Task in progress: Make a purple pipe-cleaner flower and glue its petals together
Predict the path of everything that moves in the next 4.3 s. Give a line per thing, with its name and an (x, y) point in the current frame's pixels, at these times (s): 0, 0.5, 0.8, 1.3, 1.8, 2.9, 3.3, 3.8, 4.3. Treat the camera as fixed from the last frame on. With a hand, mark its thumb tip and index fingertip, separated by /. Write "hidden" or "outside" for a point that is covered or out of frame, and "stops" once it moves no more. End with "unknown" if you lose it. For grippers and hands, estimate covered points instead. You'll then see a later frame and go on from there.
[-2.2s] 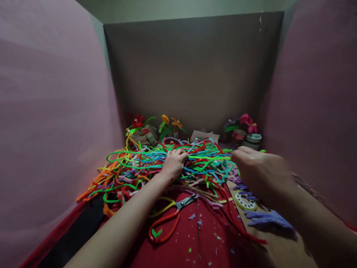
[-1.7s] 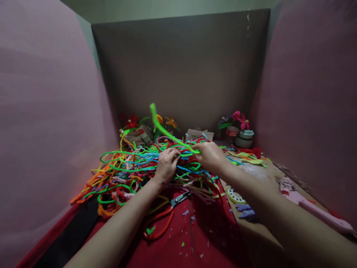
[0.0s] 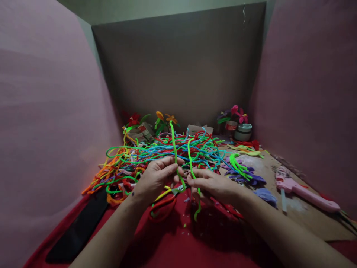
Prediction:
lime green pipe cleaners: (187, 171) (185, 170) (186, 173) (185, 178) (187, 178) (189, 182) (189, 177) (194, 172) (199, 163)
left hand: (179, 166)/(182, 164) (184, 173)/(183, 171) (186, 179)/(187, 165) (185, 182)/(187, 178) (184, 181)/(182, 168) (186, 187)/(188, 186) (185, 182)/(187, 175) (160, 165)/(162, 165) (143, 153)/(143, 160)
right hand: (188, 181)/(189, 185) (192, 185)/(189, 193) (190, 181)/(182, 189) (188, 181)/(186, 192) (188, 178)/(186, 182) (186, 189)/(185, 185) (188, 178)/(185, 181) (195, 173)/(206, 177) (202, 164)/(212, 167)

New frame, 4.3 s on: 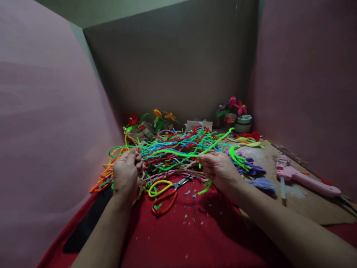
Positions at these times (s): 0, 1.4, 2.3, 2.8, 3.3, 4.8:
lime green pipe cleaners: (196, 156) (172, 178) (209, 138) (214, 134) (186, 159) (185, 169)
left hand: (142, 151)/(143, 157) (142, 137)/(151, 152) (210, 186)/(209, 188) (214, 206)/(218, 212) (193, 159)/(193, 165) (190, 164)/(188, 168)
right hand: (198, 157)/(209, 160) (174, 181)/(175, 190) (207, 139)/(204, 142) (212, 135)/(211, 139) (190, 170)/(197, 178) (189, 174)/(188, 183)

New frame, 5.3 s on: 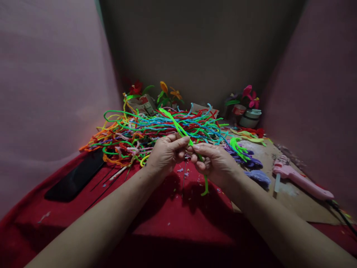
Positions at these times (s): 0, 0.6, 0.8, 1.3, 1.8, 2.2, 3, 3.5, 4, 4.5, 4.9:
lime green pipe cleaners: (190, 143) (197, 144) (195, 146) (195, 155) (194, 156) (194, 172) (192, 196) (190, 204) (196, 194) (199, 176) (196, 180)
left hand: (191, 138)/(187, 143) (195, 145)/(199, 146) (195, 147)/(201, 144) (193, 153)/(198, 154) (196, 161)/(195, 164) (196, 173)/(188, 178) (193, 189)/(201, 191) (192, 198)/(206, 205) (205, 206)/(197, 228) (206, 187)/(193, 209) (198, 178)/(186, 195)
right hand: (194, 147)/(191, 149) (200, 147)/(201, 149) (200, 150)/(199, 150) (202, 159)/(201, 159) (204, 166)/(202, 176) (208, 181)/(205, 193) (204, 192)/(208, 203) (207, 204)/(215, 205) (209, 213)/(201, 218) (209, 192)/(202, 191) (203, 194)/(200, 212)

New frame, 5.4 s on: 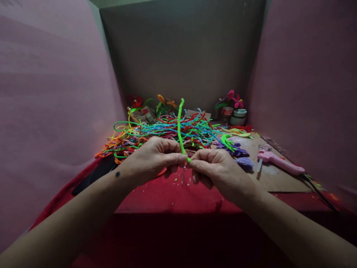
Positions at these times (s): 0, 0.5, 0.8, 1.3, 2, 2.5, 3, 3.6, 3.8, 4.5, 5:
lime green pipe cleaners: (185, 155) (185, 155) (186, 151) (185, 152) (191, 165) (191, 167) (191, 170) (195, 164) (192, 164) (183, 154) (179, 148)
left hand: (188, 158)/(180, 166) (185, 155)/(179, 160) (183, 147)/(177, 150) (181, 145)/(174, 149) (182, 151)/(180, 153) (182, 147)/(181, 148) (183, 146)/(182, 147) (184, 145)/(184, 148) (182, 145)/(182, 149) (178, 138)/(175, 146) (180, 138)/(178, 147)
right hand: (189, 163)/(193, 175) (190, 166)/(190, 169) (202, 167)/(205, 176) (208, 166)/(212, 181) (187, 152)/(189, 160) (183, 151)/(185, 160) (181, 150)/(180, 157) (182, 156)/(182, 159) (184, 161)/(181, 164) (181, 157)/(180, 161) (179, 154)/(178, 160)

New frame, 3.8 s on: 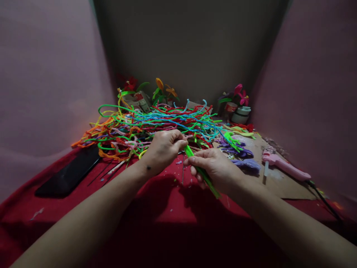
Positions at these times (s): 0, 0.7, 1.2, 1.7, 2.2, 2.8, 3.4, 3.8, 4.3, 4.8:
lime green pipe cleaners: (198, 165) (187, 151) (182, 144) (186, 146) (184, 148) (183, 148) (180, 146) (187, 151) (187, 159) (186, 144)
left hand: (187, 141)/(187, 146) (181, 132)/(176, 141) (183, 133)/(180, 143) (189, 140)/(182, 151) (188, 142)/(181, 153) (184, 138)/(178, 146) (178, 137)/(171, 145) (186, 149)/(191, 146) (184, 157)/(182, 164) (182, 146)/(182, 154)
right hand: (188, 160)/(185, 164) (183, 155)/(182, 159) (182, 151)/(179, 158) (185, 150)/(183, 157) (183, 152)/(184, 161) (184, 154)/(185, 163) (186, 154)/(187, 161) (189, 157)/(190, 162) (187, 160)/(191, 165) (192, 140)/(193, 146)

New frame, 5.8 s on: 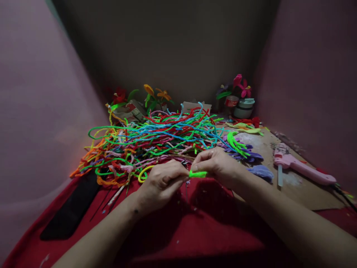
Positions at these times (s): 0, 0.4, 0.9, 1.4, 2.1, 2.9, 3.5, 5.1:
lime green pipe cleaners: (194, 174) (187, 159) (192, 181) (187, 178) (174, 159) (181, 167) (183, 167) (234, 145)
left hand: (187, 178)/(190, 183) (181, 164)/(184, 169) (183, 177)/(185, 184) (182, 174)/(181, 182) (188, 166)/(187, 175) (178, 155)/(175, 162) (157, 143)/(157, 150) (188, 174)/(187, 180)
right hand: (191, 171)/(191, 173) (189, 169)/(187, 175) (192, 178)/(191, 178) (186, 178)/(190, 190) (184, 173)/(186, 183) (182, 176)/(187, 187) (191, 182)/(196, 192) unknown

